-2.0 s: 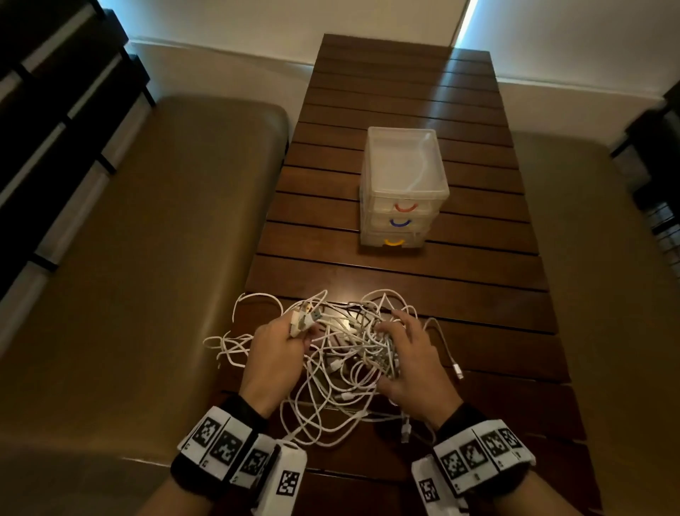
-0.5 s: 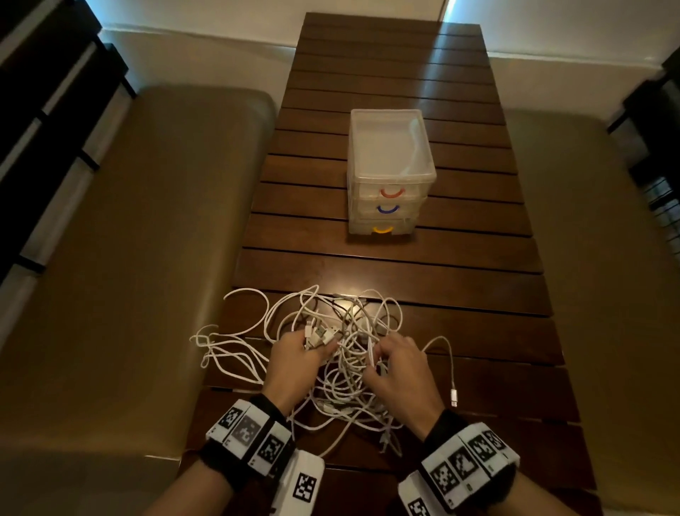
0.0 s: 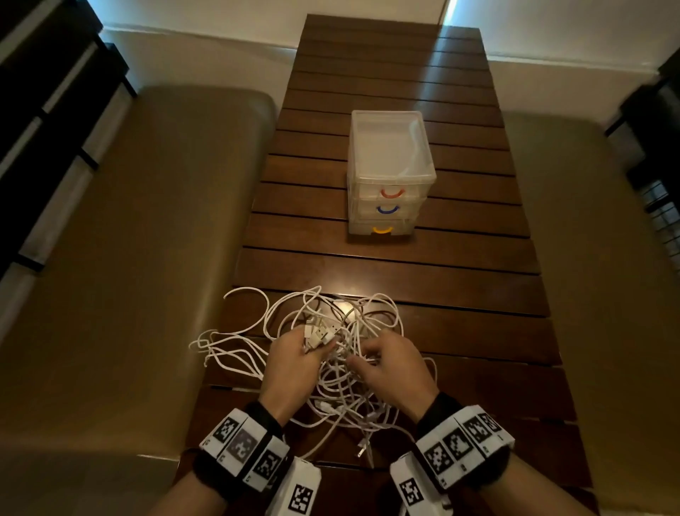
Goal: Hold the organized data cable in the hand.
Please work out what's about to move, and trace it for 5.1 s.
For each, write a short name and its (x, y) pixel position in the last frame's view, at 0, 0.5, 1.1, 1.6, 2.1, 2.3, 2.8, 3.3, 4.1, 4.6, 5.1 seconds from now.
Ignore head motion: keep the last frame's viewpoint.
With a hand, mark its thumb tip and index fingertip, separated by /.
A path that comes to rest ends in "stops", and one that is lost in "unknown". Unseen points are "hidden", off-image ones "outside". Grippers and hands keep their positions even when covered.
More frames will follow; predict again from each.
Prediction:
bundle of white data cables with plugs aligned: (318, 336) (278, 293) (289, 300) (219, 289) (334, 319) (349, 329) (210, 210) (99, 282) (110, 309) (108, 319) (234, 321)
tangled pile of white cables: (347, 367) (330, 364) (321, 369) (338, 345) (327, 372) (328, 378) (343, 374) (313, 357) (313, 357) (313, 357) (309, 381)
left hand: (336, 336)/(340, 334) (296, 288)/(304, 294) (306, 299)/(310, 307) (241, 286)/(255, 293) (330, 313)/(346, 292) (334, 327)/(343, 324) (230, 198)/(235, 246) (116, 277)/(137, 294) (122, 290)/(147, 326) (120, 299)/(144, 343) (245, 321)/(242, 348)
right hand: (344, 352)/(354, 368) (344, 370)/(354, 374) (351, 322)/(360, 303) (359, 300)/(364, 300) (343, 317)/(346, 323) (346, 340)/(345, 344) (377, 337)/(379, 340) (370, 319)/(373, 304) (250, 321)/(243, 314) (213, 322)/(189, 308) (333, 337)/(330, 335)

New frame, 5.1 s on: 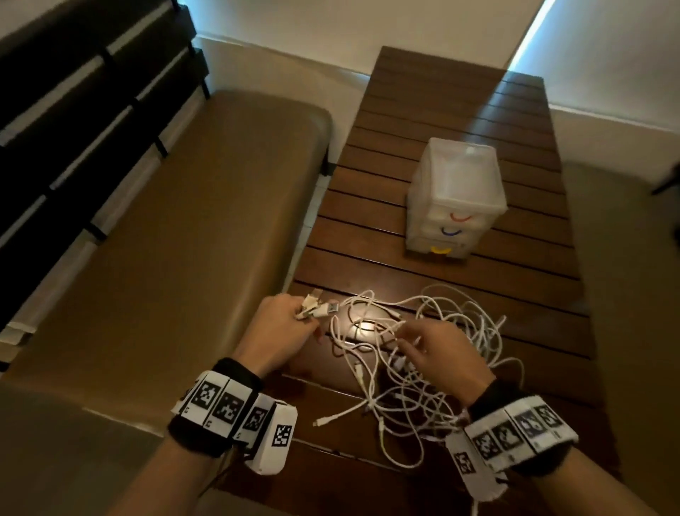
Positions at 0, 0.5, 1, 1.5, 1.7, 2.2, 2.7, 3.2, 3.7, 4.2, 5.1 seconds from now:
bundle of white data cables with plugs aligned: (314, 309) (347, 337) (337, 281) (320, 252) (284, 215) (372, 257) (263, 199) (403, 310) (340, 276) (286, 264) (273, 206)
tangled pile of white cables: (409, 367) (441, 365) (483, 340) (465, 341) (464, 347) (484, 353) (465, 356) (458, 362) (452, 358) (444, 360) (457, 357)
left hand: (324, 311)/(319, 335) (357, 335)/(364, 365) (370, 273)/(379, 289) (338, 234)/(373, 275) (296, 192)/(338, 253) (401, 258)/(424, 266) (294, 192)/(307, 229) (408, 309)/(434, 276) (354, 278)/(353, 304) (288, 266)/(305, 256) (298, 207)/(312, 226)
right hand: (396, 340)/(392, 338) (363, 411)/(359, 404) (375, 299)/(369, 297) (376, 296)/(384, 310) (404, 292)/(416, 317) (420, 286)/(448, 320) (462, 303)/(449, 325) (406, 318)/(434, 351) (409, 323)/(420, 352) (412, 320)/(433, 352) (415, 306)/(429, 343)

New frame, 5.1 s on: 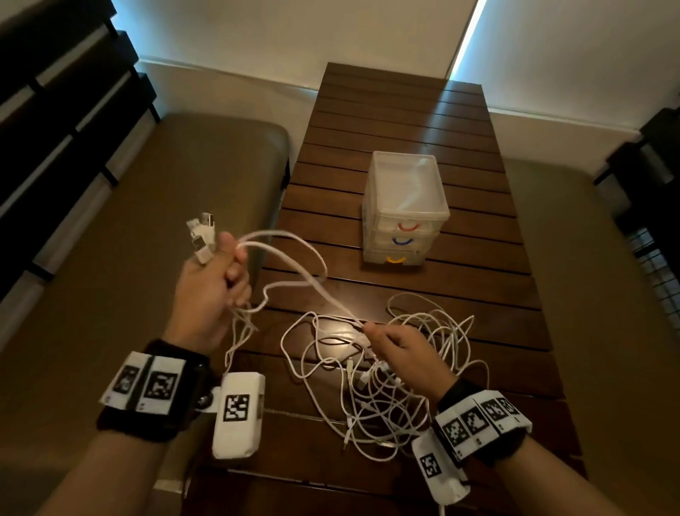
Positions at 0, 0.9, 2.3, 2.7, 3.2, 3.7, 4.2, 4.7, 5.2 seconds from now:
bundle of white data cables with plugs aligned: (203, 239) (269, 320) (262, 299) (309, 289) (326, 321) (279, 293) (186, 253) (339, 313) (335, 364)
tangled pile of white cables: (385, 383) (375, 381) (364, 377) (367, 383) (383, 386) (397, 367) (387, 384) (420, 341) (417, 352)
left hand: (232, 237)/(246, 256) (250, 331)/(269, 325) (263, 298)/(288, 306) (336, 292)/(336, 272) (339, 328)/(348, 326) (305, 276)/(307, 337) (218, 233)/(227, 281) (332, 311)/(340, 321) (340, 377)/(333, 386)
right hand: (364, 324)/(384, 359) (316, 323)/(317, 324) (345, 288)/(347, 285) (331, 293)/(330, 280) (329, 325)/(326, 314) (311, 368)/(298, 346) (353, 331)/(374, 349) (335, 303)/(334, 310) (342, 366)/(349, 366)

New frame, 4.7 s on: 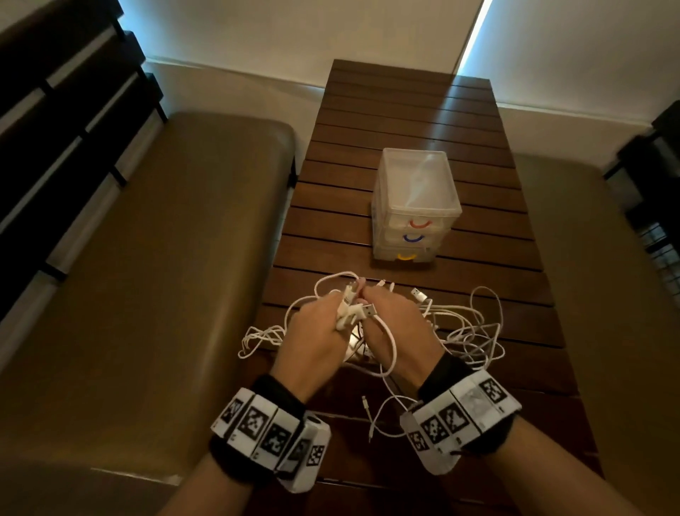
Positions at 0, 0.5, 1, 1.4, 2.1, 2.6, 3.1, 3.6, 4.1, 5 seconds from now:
bundle of white data cables with plugs aligned: (354, 311) (350, 362) (243, 260) (299, 307) (253, 269) (328, 329) (330, 329) (263, 288) (371, 359) (263, 276)
tangled pile of white cables: (436, 338) (431, 349) (412, 355) (439, 360) (417, 366) (432, 364) (420, 370) (398, 386) (424, 369) (393, 375)
left hand: (347, 308)/(354, 318) (355, 374)/(349, 383) (268, 260)/(285, 270) (301, 308)/(319, 288) (286, 263)/(274, 299) (325, 328)/(344, 313) (329, 334)/(337, 348) (266, 287)/(277, 274) (360, 360)/(385, 336) (286, 267)/(301, 279)
right hand: (350, 300)/(348, 307) (357, 363)/(363, 363) (395, 317)/(398, 340) (366, 357)/(381, 379) (379, 345)/(389, 364) (365, 368)/(390, 390) (373, 353)/(389, 381) (390, 340)/(401, 368) (369, 360)/(375, 367) (394, 328)/(405, 347)

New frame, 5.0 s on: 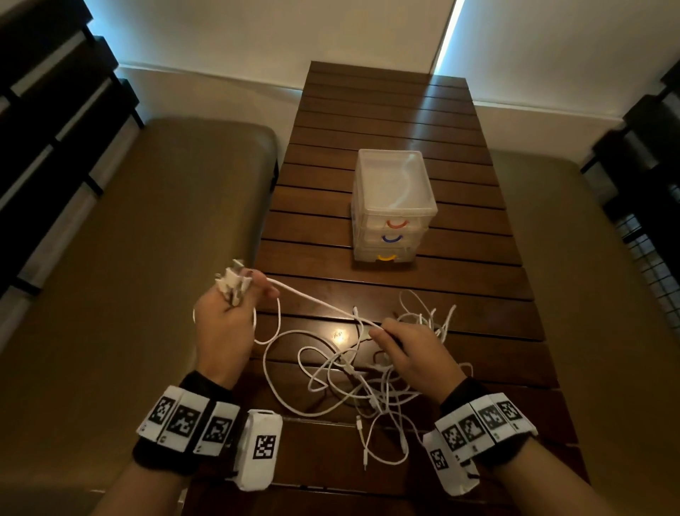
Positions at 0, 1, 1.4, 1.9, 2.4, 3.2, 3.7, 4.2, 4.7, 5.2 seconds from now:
bundle of white data cables with plugs aligned: (233, 284) (307, 312) (234, 302) (359, 361) (313, 314) (257, 285) (304, 319) (318, 321) (142, 294) (196, 313)
tangled pile of white cables: (372, 378) (372, 385) (378, 385) (388, 397) (371, 379) (363, 361) (369, 368) (367, 370) (357, 364) (343, 361)
left hand: (256, 273)/(273, 285) (328, 311)/(333, 338) (254, 295)/(274, 294) (353, 364)/(372, 337) (334, 306)/(333, 331) (280, 278)/(296, 304) (301, 318)/(313, 299) (318, 320)/(318, 318) (136, 298)/(141, 307) (209, 308)/(221, 320)
right hand: (372, 331)/(383, 349) (373, 347)/(380, 368) (383, 341)/(392, 368) (360, 363)/(373, 383) (353, 335)/(370, 357) (371, 342)/(356, 329) (380, 339)/(381, 334) (377, 350)/(374, 334) (371, 354)/(371, 355) (344, 327)/(345, 326)

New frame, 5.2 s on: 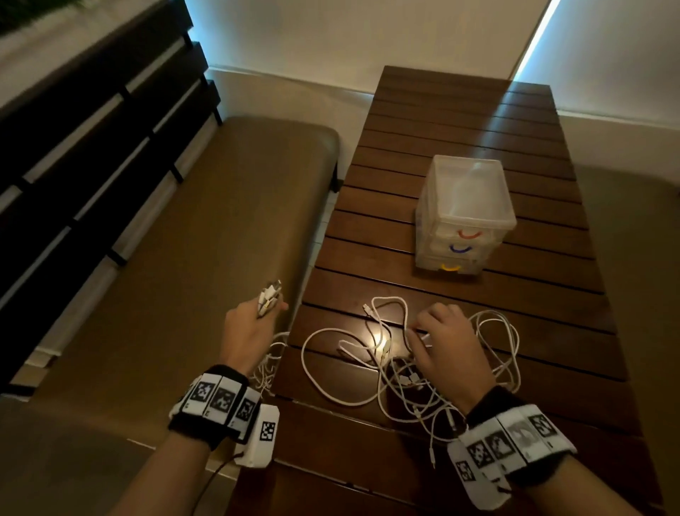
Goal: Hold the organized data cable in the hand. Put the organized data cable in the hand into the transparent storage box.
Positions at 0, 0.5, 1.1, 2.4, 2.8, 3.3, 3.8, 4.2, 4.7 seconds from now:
bundle of white data cables with plugs aligned: (269, 300) (303, 328) (344, 299) (238, 211) (393, 313) (371, 297) (281, 264) (343, 301) (368, 314)
tangled pile of white cables: (404, 367) (406, 362) (418, 369) (451, 368) (471, 367) (473, 369) (474, 364) (471, 364) (476, 372)
left hand: (280, 297)/(290, 309) (311, 322)/(324, 336) (362, 288)/(381, 309) (277, 204)/(286, 244) (403, 326)/(421, 303) (390, 296)/(390, 307) (301, 253)/(307, 273) (334, 308)/(360, 280) (395, 321)/(372, 350)
right hand: (407, 333)/(409, 332) (391, 325)/(390, 326) (408, 301)/(419, 280) (407, 322)/(431, 358) (391, 338)/(405, 356) (407, 329)/(430, 358) (407, 331)/(422, 358) (407, 335)/(431, 369) (414, 352)/(426, 395)

